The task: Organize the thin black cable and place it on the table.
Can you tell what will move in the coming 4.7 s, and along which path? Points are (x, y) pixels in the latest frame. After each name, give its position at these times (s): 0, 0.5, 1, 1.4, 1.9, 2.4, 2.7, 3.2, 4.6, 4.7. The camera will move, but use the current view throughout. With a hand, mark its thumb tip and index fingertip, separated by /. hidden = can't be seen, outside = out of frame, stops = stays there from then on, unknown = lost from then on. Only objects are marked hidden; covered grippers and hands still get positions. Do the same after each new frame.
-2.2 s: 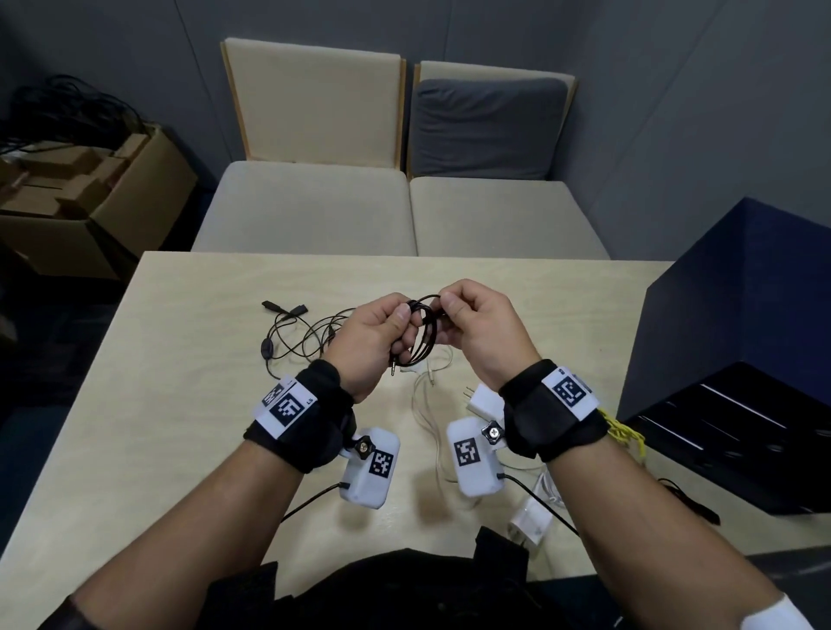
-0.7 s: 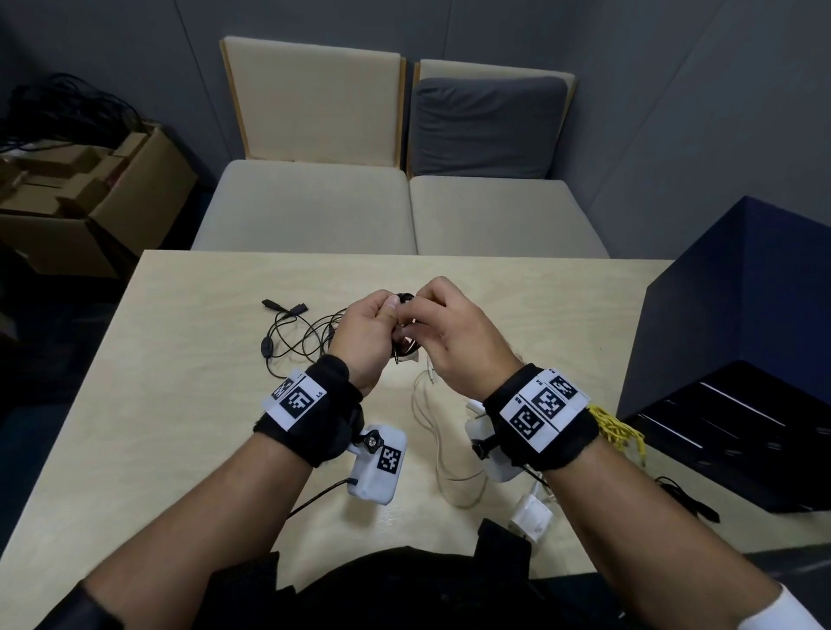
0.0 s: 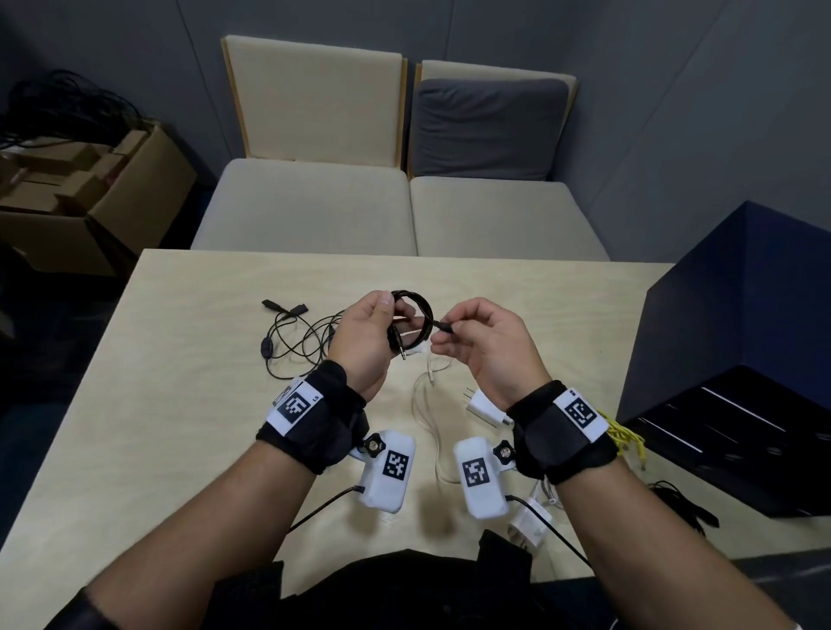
thin black coiled cable with white tag: (412, 322) (414, 324) (422, 325) (428, 323) (430, 333) (432, 330) (436, 330) (437, 340) (429, 337) (429, 336)
left hand: (386, 296)/(405, 311) (392, 298)/(409, 315) (400, 298)/(416, 319) (405, 292)/(419, 320) (420, 317)/(441, 304) (436, 320)/(429, 310) (434, 319)/(433, 310) (431, 328)/(430, 302) (415, 324)/(437, 327) (412, 322)/(433, 323)
right hand: (455, 330)/(447, 323) (443, 338)/(429, 329) (443, 329)/(438, 324) (445, 335)/(437, 330) (449, 335)/(448, 310) (472, 342)/(473, 319) (462, 326)/(463, 325) (461, 344)/(466, 333) (448, 334)/(444, 336) (436, 332)/(439, 335)

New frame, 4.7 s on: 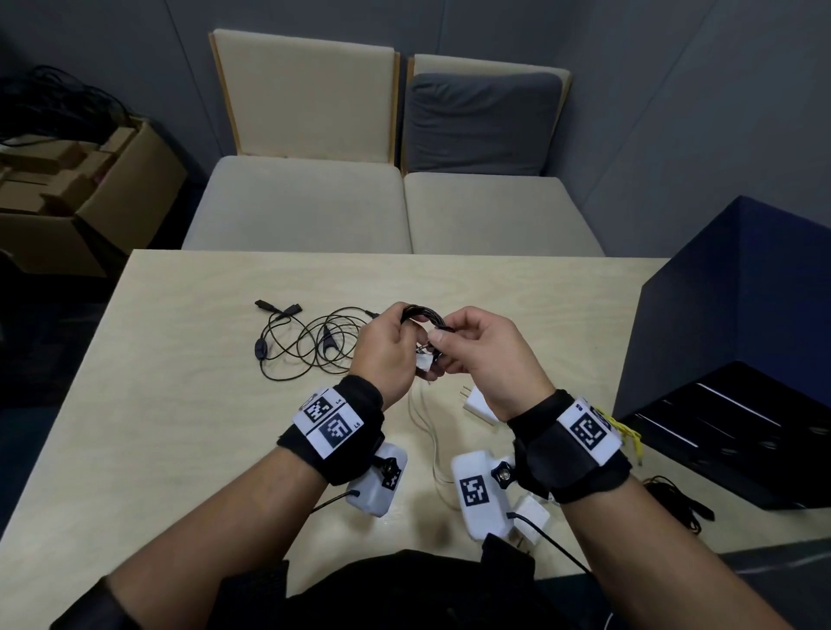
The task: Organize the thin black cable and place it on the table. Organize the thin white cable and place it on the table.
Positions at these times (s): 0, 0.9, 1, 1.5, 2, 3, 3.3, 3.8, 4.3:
thin black coiled cable with white tag: (425, 336) (427, 328) (423, 331) (436, 352) (486, 405) (561, 377) (561, 375) hidden hidden
thin white cable with charger plug: (423, 416) (423, 416) (423, 416) (423, 416) (423, 416) (423, 416) (551, 382) (539, 359) (470, 316)
left hand: (407, 323)/(428, 323) (406, 323)/(424, 322) (403, 327)/(419, 324) (427, 334)/(439, 331) (475, 395)/(474, 391) (536, 402)/(546, 397) (544, 404)/(550, 397) (486, 355)/(501, 342) (413, 319)/(415, 335)
right hand: (432, 333)/(435, 336) (462, 326)/(463, 320) (464, 332)/(465, 332) (465, 343)/(462, 343) (504, 406)/(506, 404) (574, 369)/(573, 377) (576, 365)/(571, 366) (520, 359)/(521, 332) (498, 297)/(497, 314)

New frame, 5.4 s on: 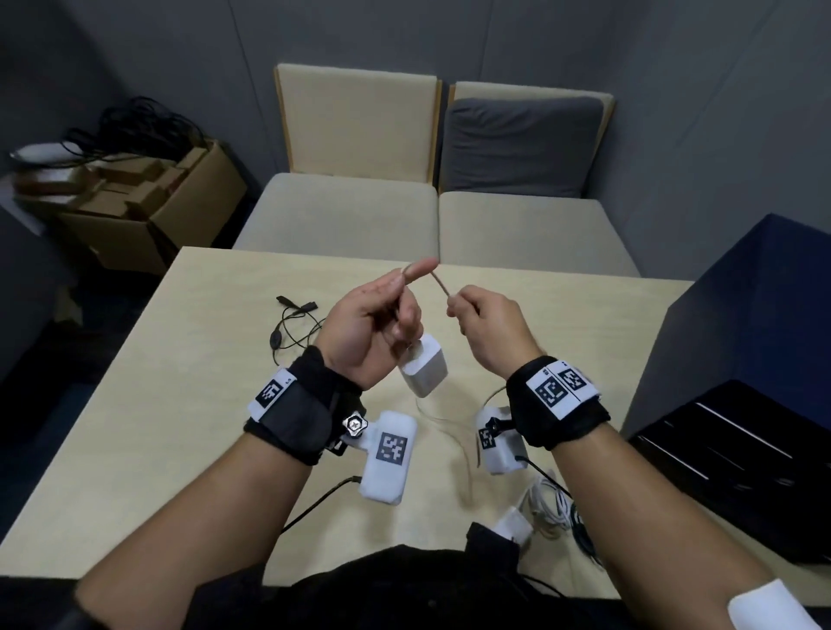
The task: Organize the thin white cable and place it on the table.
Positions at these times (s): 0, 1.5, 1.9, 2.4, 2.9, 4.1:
thin white cable with charger plug: (426, 305) (424, 309) (420, 314) (397, 304) (356, 282) (375, 310)
left hand: (404, 275)/(433, 269) (430, 302)/(454, 306) (425, 301)/(454, 308) (385, 268)/(400, 245) (330, 266)/(343, 261) (368, 272)/(362, 250)
right hand: (452, 297)/(450, 317) (450, 278)/(457, 280) (464, 260)/(465, 274) (438, 345)/(436, 312) (503, 285)/(499, 295) (408, 363)/(431, 369)

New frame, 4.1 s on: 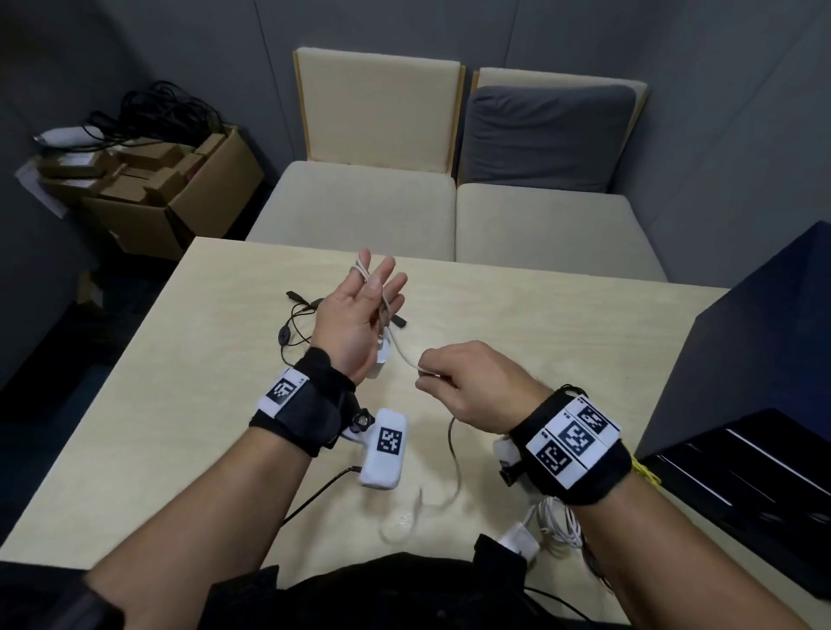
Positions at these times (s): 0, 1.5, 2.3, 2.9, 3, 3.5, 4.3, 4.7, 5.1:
thin white cable with charger plug: (383, 322) (378, 310) (417, 356) (404, 323) (398, 320) (383, 320) (371, 312) (423, 345) (430, 347)
left hand: (378, 278)/(373, 253) (373, 280)/(364, 252) (418, 351)/(432, 366) (382, 299)/(398, 301) (374, 290)/(389, 292) (357, 278)/(377, 263) (382, 302)/(395, 307) (420, 307)/(444, 353) (416, 309)/(425, 326)
right hand: (416, 376)/(441, 385) (414, 381)/(418, 386) (458, 308)/(464, 310) (452, 335)/(457, 343) (449, 338)/(460, 353) (461, 382)/(444, 377) (426, 405)/(409, 403) (489, 307)/(475, 307) (464, 322)/(458, 320)

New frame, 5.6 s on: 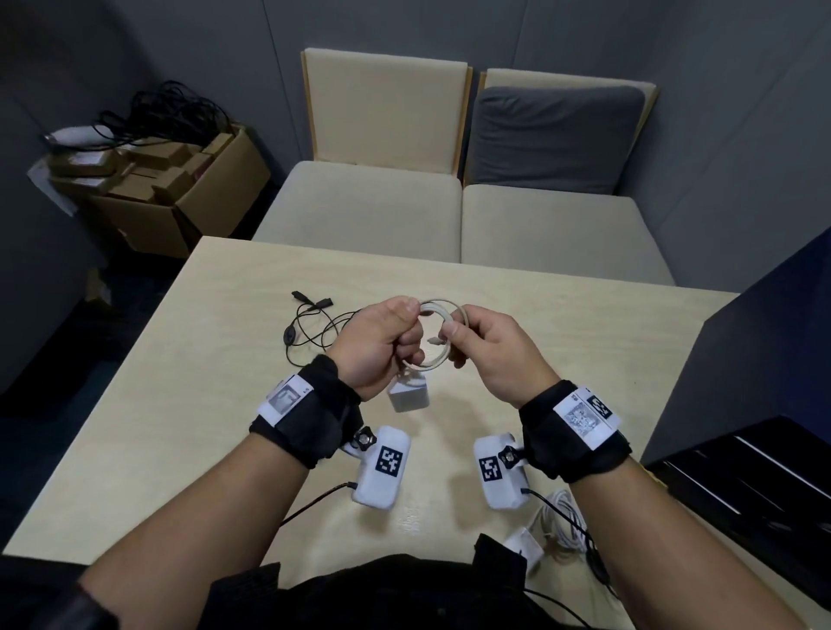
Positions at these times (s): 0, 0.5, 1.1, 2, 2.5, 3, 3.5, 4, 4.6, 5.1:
thin white cable with charger plug: (432, 338) (431, 339) (434, 337) (421, 333) (412, 323) (437, 339) (429, 330) (415, 330) (421, 335) (435, 337)
left hand: (414, 302)/(424, 314) (416, 310)/(426, 305) (420, 310)/(431, 305) (404, 306)/(415, 313) (394, 302)/(407, 306) (423, 316)/(437, 309) (416, 308)/(430, 308) (396, 308)/(406, 308) (394, 311)/(396, 311) (410, 308)/(418, 313)
right hand: (446, 325)/(449, 341) (444, 327)/(446, 339) (444, 333)/(453, 333) (436, 345)/(433, 345) (474, 365)/(469, 354) (466, 326)/(477, 322) (454, 320)/(461, 306) (438, 369)/(419, 357) (469, 366)/(461, 363) (432, 343)/(435, 347)

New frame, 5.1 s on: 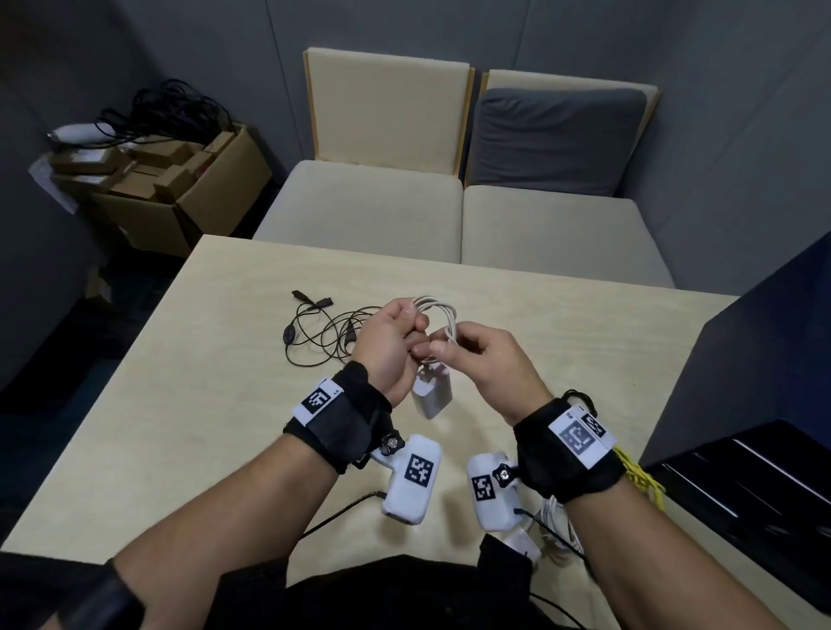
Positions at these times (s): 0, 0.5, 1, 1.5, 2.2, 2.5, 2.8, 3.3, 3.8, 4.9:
thin white cable with charger plug: (435, 338) (438, 341) (425, 333) (419, 339) (437, 340) (437, 339) (433, 346) (441, 345) (455, 348) (453, 443)
left hand: (409, 308)/(418, 314) (418, 312)/(432, 320) (406, 320)/(417, 325) (389, 327)/(386, 305) (410, 306)/(420, 300) (433, 300)/(439, 301) (439, 301)/(448, 302) (445, 301)/(454, 303) (442, 305)/(447, 306) (457, 417)/(453, 411)
right hand: (432, 344)/(435, 348) (444, 348)/(457, 325) (425, 372)/(418, 365) (443, 374)/(454, 387) (423, 381)/(428, 355) (438, 358)/(456, 377) (438, 356)/(459, 375) (445, 370)/(463, 389) (466, 355)/(468, 370) (454, 451)/(460, 456)

